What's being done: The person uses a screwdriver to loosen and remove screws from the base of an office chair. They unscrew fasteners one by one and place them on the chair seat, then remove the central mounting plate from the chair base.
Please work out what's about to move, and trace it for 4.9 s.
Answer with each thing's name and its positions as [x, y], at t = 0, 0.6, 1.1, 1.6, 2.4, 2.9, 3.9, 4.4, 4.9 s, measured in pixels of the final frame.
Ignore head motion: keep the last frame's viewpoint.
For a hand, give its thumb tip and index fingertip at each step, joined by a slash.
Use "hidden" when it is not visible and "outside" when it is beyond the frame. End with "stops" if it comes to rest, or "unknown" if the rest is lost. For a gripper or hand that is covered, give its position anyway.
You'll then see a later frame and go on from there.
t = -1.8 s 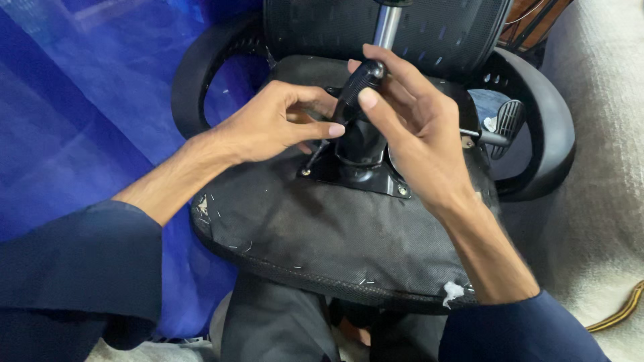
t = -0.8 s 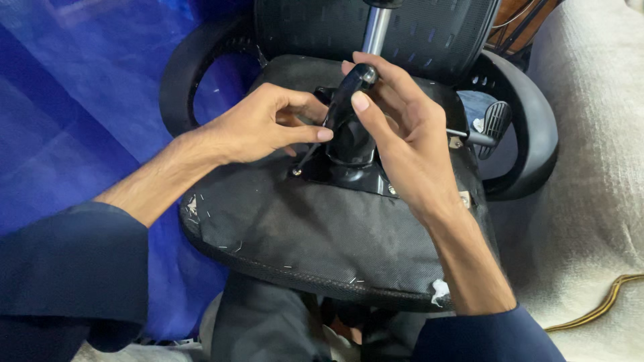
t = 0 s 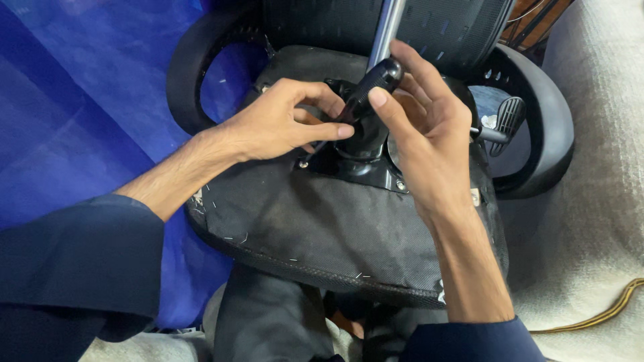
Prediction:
right hand: [372, 91]/[392, 37] [377, 96]/[388, 55] [376, 91]/[386, 47] [374, 96]/[384, 48] [361, 96]/[381, 43] [365, 91]/[379, 41] [365, 104]/[372, 54] [372, 100]/[377, 52] [375, 96]/[381, 50]

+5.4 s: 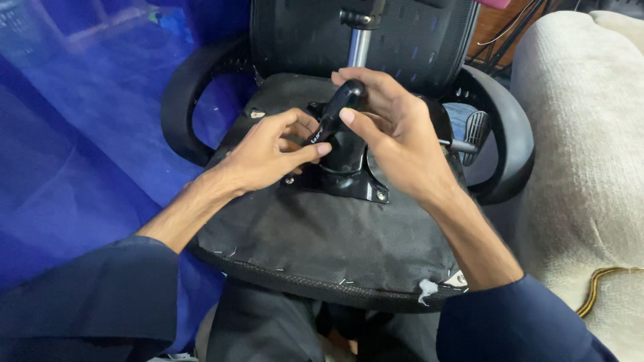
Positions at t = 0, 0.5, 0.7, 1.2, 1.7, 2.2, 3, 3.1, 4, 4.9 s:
left hand: [328, 150]/[320, 136] [324, 145]/[320, 135] [333, 154]/[312, 130] [330, 151]/[312, 134] [329, 149]/[312, 129] [335, 152]/[314, 132] [329, 137]/[321, 114] [326, 137]/[326, 111] [335, 146]/[319, 127] [334, 146]/[311, 136]
right hand: [344, 112]/[341, 67] [337, 118]/[341, 75] [334, 124]/[344, 80] [325, 118]/[335, 81] [333, 115]/[340, 79] [333, 115]/[342, 78] [336, 109]/[344, 66] [335, 108]/[337, 65] [325, 109]/[335, 57] [325, 110]/[326, 74]

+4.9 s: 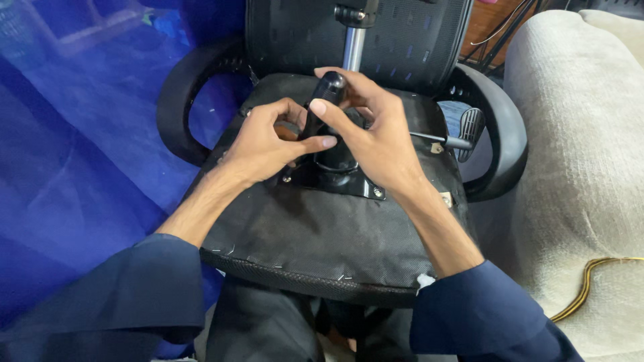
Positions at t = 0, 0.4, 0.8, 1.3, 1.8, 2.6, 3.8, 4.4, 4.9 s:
left hand: [328, 144]/[304, 133] [325, 142]/[310, 128] [316, 132]/[309, 123] [315, 137]/[307, 121] [319, 138]/[313, 116] [324, 142]/[310, 123] [322, 136]/[320, 119] [324, 140]/[317, 124] [325, 143]/[314, 123]
right hand: [317, 107]/[318, 71] [314, 113]/[317, 72] [330, 106]/[333, 63] [326, 106]/[331, 58] [320, 108]/[324, 63] [310, 115]/[320, 70] [318, 112]/[330, 55] [323, 111]/[334, 57] [321, 114]/[331, 71]

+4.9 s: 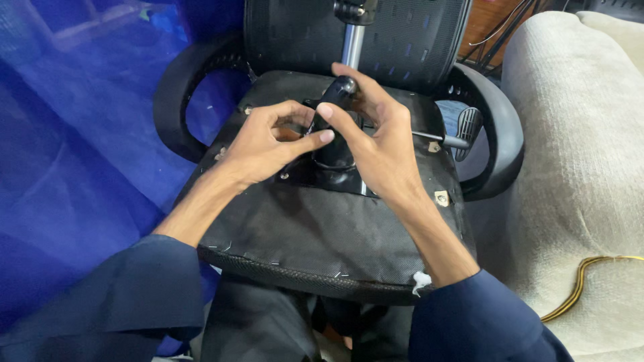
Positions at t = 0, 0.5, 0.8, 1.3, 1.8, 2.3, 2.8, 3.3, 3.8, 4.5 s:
black-handled screwdriver: [321, 120] [321, 120] [319, 117] [320, 117] [351, 111] [358, 123] [353, 122] [351, 123] [349, 124] [372, 124]
silver screw: [284, 175] [285, 174] [287, 175] [286, 173] [287, 173] [289, 173] [290, 174] [291, 174] [303, 182] [321, 193]
left hand: [328, 141]/[316, 121] [332, 138]/[320, 117] [323, 145]/[303, 135] [314, 159]/[308, 129] [289, 177]/[281, 168] [289, 171]/[277, 169] [290, 174]/[280, 171] [290, 177]/[281, 170] [294, 160]/[285, 163] [318, 178]/[311, 177]
right hand: [323, 112]/[334, 69] [320, 114]/[333, 69] [310, 116]/[322, 65] [322, 110]/[333, 62] [352, 100]/[372, 60] [359, 111]/[380, 71] [352, 110]/[371, 69] [349, 109]/[366, 69] [346, 112]/[365, 71] [373, 99]/[395, 70]

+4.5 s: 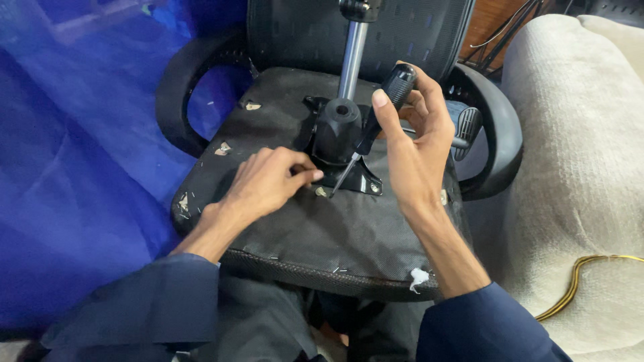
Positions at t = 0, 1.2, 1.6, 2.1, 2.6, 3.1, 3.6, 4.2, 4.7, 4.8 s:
black-handled screwdriver: [376, 123] [419, 113] [428, 117] [394, 170] [396, 172] [398, 174] [412, 174] [405, 172] [406, 176] [411, 180]
silver screw: [321, 191] [368, 193] stops
left hand: [319, 177]/[312, 175] [305, 154]/[301, 149] [305, 153]/[301, 149] [304, 154]/[302, 151] [305, 157]/[301, 153] [304, 161]/[299, 156] [303, 165]/[298, 160] [304, 161]/[299, 156] stops
right hand: [378, 97]/[401, 68] [432, 82]/[431, 67] [427, 81]/[432, 76] [367, 166]/[388, 150] [369, 170]/[384, 149] [372, 171]/[386, 151] [382, 171]/[389, 166] [378, 176]/[380, 153] [377, 182]/[387, 158] [382, 186]/[395, 162]

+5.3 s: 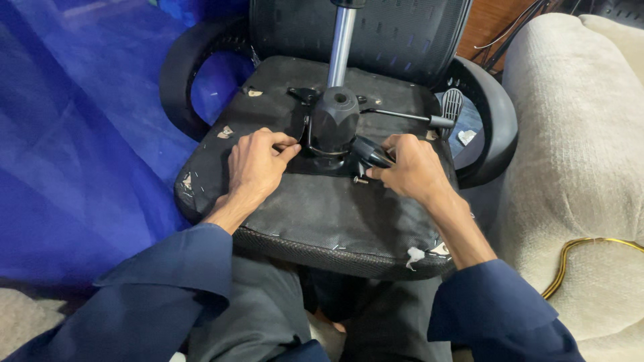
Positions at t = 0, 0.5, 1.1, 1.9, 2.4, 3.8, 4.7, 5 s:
black-handled screwdriver: [399, 168] [396, 164] [398, 164] [391, 164] [391, 162] [415, 183] [421, 180] [417, 174]
silver screw: [362, 171] [361, 169] [351, 174] [337, 188] [341, 201] stops
black chair mounting plate with lever: [332, 138] [332, 138] [334, 136] [331, 138] [332, 137] [351, 161] [356, 168] [354, 168]
left hand: [298, 148]/[294, 146] [319, 167]/[309, 130] [300, 149]/[285, 131] [333, 194]/[330, 181] [292, 150]/[290, 144] [310, 177]/[307, 169] [319, 177]/[312, 171] [320, 172]/[309, 169]
right hand: [374, 174]/[384, 153] [375, 172]/[382, 154] [366, 174]/[370, 158] [365, 167]/[374, 155] [366, 164]/[373, 151] [387, 186]/[391, 172] [378, 179]/[400, 168] [378, 175]/[396, 148]

